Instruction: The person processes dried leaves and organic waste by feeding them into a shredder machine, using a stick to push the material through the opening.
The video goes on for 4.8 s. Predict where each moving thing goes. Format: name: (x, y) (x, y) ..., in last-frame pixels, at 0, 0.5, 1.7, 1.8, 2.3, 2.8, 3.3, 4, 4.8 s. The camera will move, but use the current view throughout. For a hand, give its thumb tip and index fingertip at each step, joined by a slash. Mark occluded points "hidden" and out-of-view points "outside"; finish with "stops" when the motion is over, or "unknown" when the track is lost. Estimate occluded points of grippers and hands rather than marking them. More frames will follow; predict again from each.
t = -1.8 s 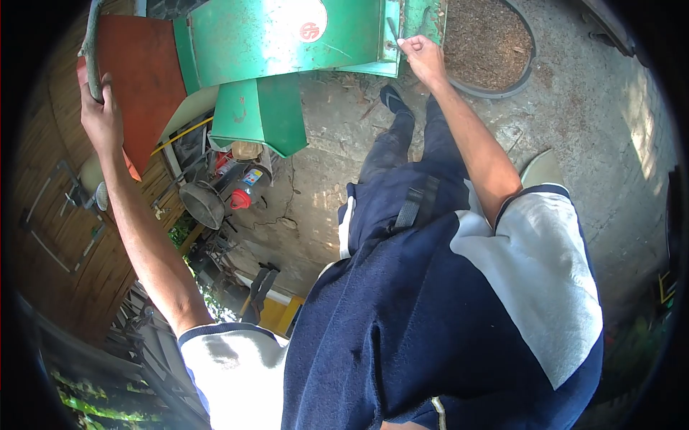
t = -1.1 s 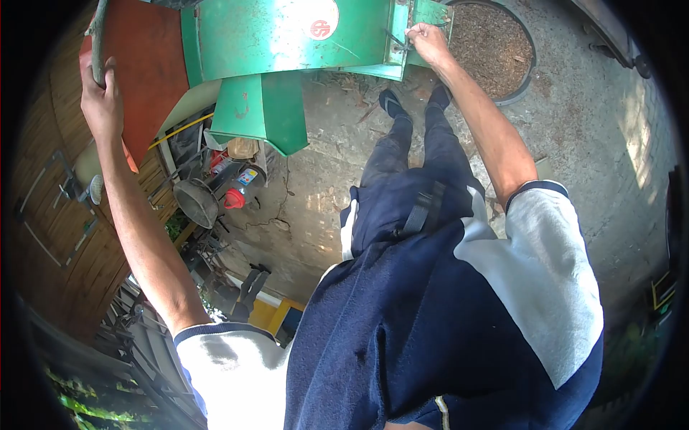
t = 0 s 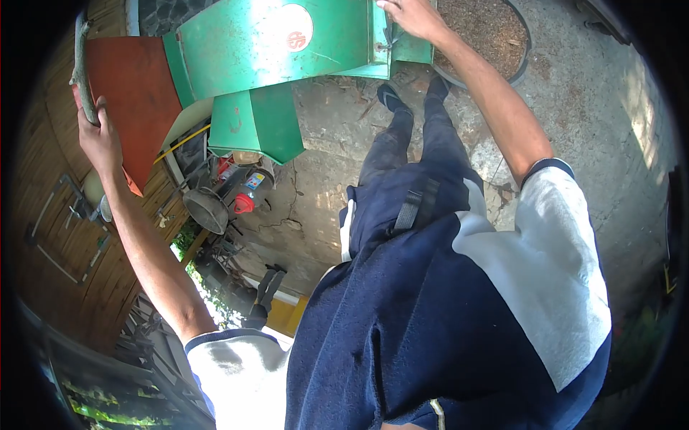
long wooden stick: (79, 70) (79, 68) (64, 88) (63, 85) (65, 76) (66, 79) (63, 81) (63, 83) (70, 77)
dark rubber tie strap: (389, 32) (396, 25) (401, 40) (401, 38) (396, 28) (393, 51) (394, 47) (392, 43) (389, 58)
right hand: (383, 4)/(393, 5) (384, 45)/(397, 43) (387, 56)/(398, 56) (385, 49)/(392, 51) (392, 40)/(398, 44) (413, 59)/(404, 59) (392, 59)/(392, 57) (394, 54)/(400, 52) (394, 53)/(397, 53)

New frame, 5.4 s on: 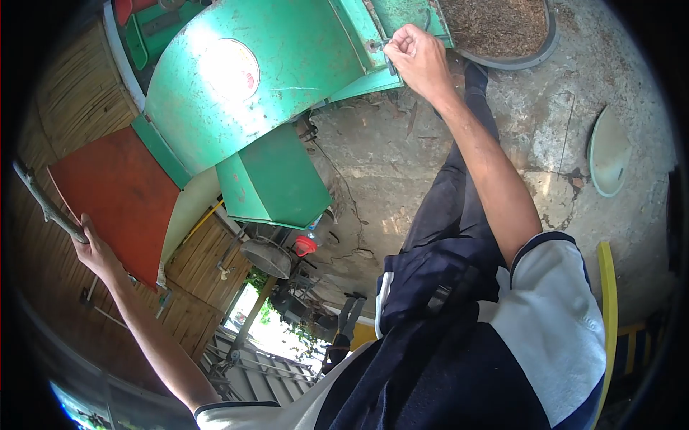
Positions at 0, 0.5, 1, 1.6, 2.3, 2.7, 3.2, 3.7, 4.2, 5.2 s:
long wooden stick: (44, 202) (47, 207) (46, 200) (44, 195) (38, 187) (41, 189) (42, 191) (47, 207) (65, 237) (473, 350)
dark rubber tie strap: (388, 54) (386, 47) (384, 56) (390, 43) (414, 48) (404, 44) (483, 81) (561, 221) (542, 215) (573, 279)
left hand: (85, 217)/(88, 216) (82, 216)/(89, 214) (83, 216)/(86, 215) (83, 215)/(86, 212) (82, 217)/(89, 221) (83, 214)/(90, 221) (83, 214)/(90, 221) (78, 227)/(86, 229) (98, 256)/(104, 253) (399, 341)/(403, 326)
right hand: (387, 48)/(395, 48) (395, 45)/(401, 38) (394, 48)/(400, 48) (403, 37)/(405, 30) (470, 54)/(459, 68) (459, 15)/(447, 11) (536, 112)/(529, 112) (593, 204)/(587, 210) (557, 195)/(556, 205) (587, 290)/(601, 267)

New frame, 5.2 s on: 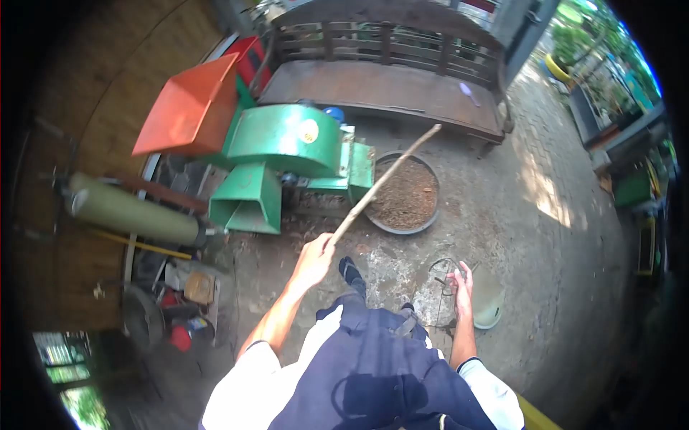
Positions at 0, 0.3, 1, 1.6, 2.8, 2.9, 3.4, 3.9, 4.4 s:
long wooden stick: (382, 181) (468, 261) (470, 353) (558, 375) (634, 261) (635, 267) (651, 276) (660, 293) (654, 317)
dark rubber tie strap: (444, 277) (440, 306) (458, 362) hidden (612, 279) (617, 276) (647, 253) (658, 280) (648, 313)
left hand: (333, 246)/(335, 240) (419, 314)/(420, 296) outside (511, 386)/(513, 367) (620, 242)/(616, 239) (623, 248)/(619, 246) (643, 246)/(641, 242) (654, 233)/(651, 230) (654, 285)/(653, 288)
right hand: (456, 272)/(460, 262) (444, 306)/(436, 287) (437, 346)/(426, 347) (534, 356)/(525, 357) (610, 279)/(607, 274) (618, 277)/(615, 270) (648, 256)/(645, 255) (660, 285)/(658, 284) (651, 316)/(649, 317)

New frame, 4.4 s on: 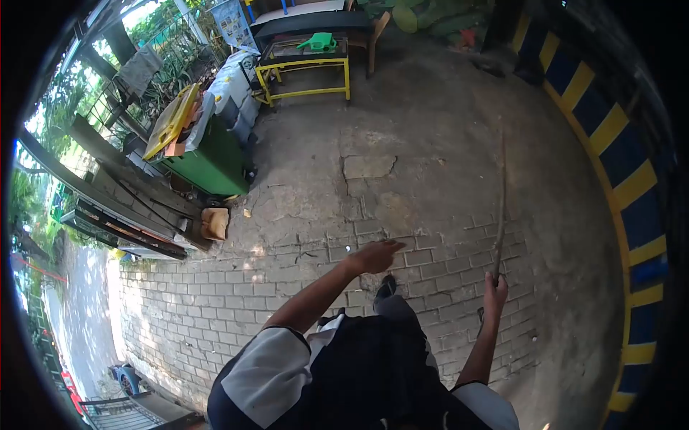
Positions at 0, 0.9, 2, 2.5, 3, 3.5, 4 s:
long wooden stick: (501, 220) (444, 64) (465, 23) (432, 3) (405, 4) (393, 8) (397, 9)
dark rubber tie strap: (481, 314) (465, 88) (465, 32) hidden hidden hidden hidden
tan plastic chair: (376, 39) (376, 39) (376, 39) (373, 33) (375, 46) (386, 50) (405, 51)
left hand: (392, 259)/(403, 244) (441, 70)/(443, 64) (395, 26)/(396, 29) (402, 17)/(393, 14) (394, 22)/(392, 25) (404, 26)/(407, 30) (423, 29)/(428, 32)
right hand: (493, 273)/(491, 281) (465, 80)/(465, 85) (463, 27)/(465, 28) (436, 7)/(439, 10) (411, 8)/(414, 10) (402, 9)/(405, 11) (411, 8)/(413, 10)

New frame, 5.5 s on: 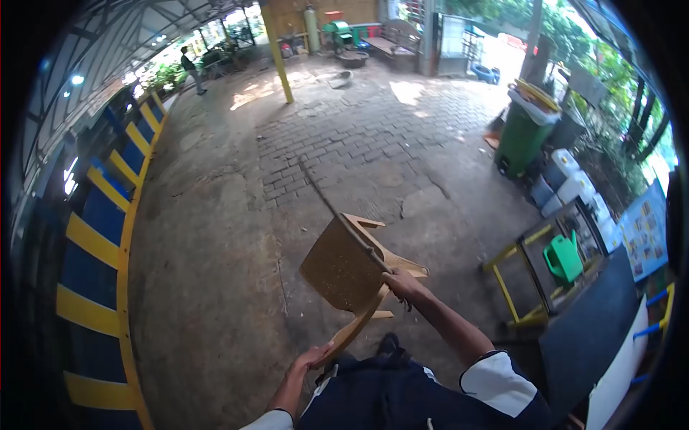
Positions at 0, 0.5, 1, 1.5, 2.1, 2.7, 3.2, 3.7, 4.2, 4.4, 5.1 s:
long wooden stick: (350, 228) (332, 155) (355, 84) (364, 55) (352, 36) (333, 26) (320, 27) (313, 25) (299, 26) (296, 25) (302, 26)
dark rubber tie strap: (406, 303) (377, 203) (366, 114) (371, 72) (350, 51) (338, 32) (322, 33) (319, 29) (306, 29) stops
tan plastic chair: (353, 279) (336, 198) (350, 120) (360, 82) (339, 54) (330, 39) (316, 38) (312, 33) (300, 34) (295, 33) (300, 29)
left hand: (330, 344)/(327, 359) (328, 272)/(333, 282) (334, 166)/(337, 180) (346, 112)/(345, 126) (327, 66)/(325, 75) (324, 49)/(323, 56) (307, 48)/(305, 52) (308, 42)/(309, 45) (298, 41)/(299, 43) (291, 40)/(294, 42) (292, 29)/(293, 34)
right hand: (383, 279)/(387, 287) (354, 183)/(359, 191) (361, 102)/(363, 106) (367, 66)/(369, 67) (350, 46)/(351, 48) (336, 30)/(337, 32) (322, 31)/(322, 32) (316, 27)/(317, 28) (303, 28)/(304, 29) stops

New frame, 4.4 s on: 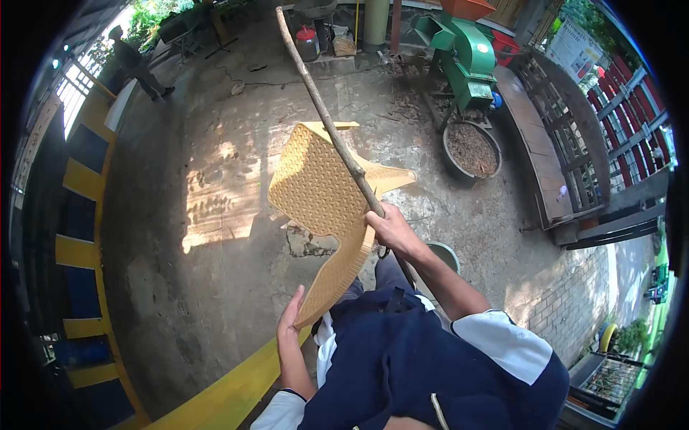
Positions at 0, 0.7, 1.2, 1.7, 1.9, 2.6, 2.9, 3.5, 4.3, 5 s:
long wooden stick: (344, 153) (369, 51) (383, 28) outside outside outside outside outside stops
dark rubber tie strap: (383, 250) (378, 95) (396, 52) (373, 12) (396, 5) outside (445, 2) (447, 5) outside outside
tan plastic chair: (328, 204) (358, 70) (368, 42) (347, 5) outside outside outside outside (427, 3) (432, 21)
left hand: (302, 289)/(317, 300) (316, 79)/(320, 101) (345, 51)/(355, 56) (335, 8)/(337, 9) outside outside outside outside outside (420, 3)/(423, 5)
right hand: (368, 217)/(371, 223) (373, 74)/(373, 77) (388, 41)/(388, 43) (378, 4)/(376, 9) outside/(402, 2) outside outside outside/(462, 2) outside (462, 1)/(464, 6)

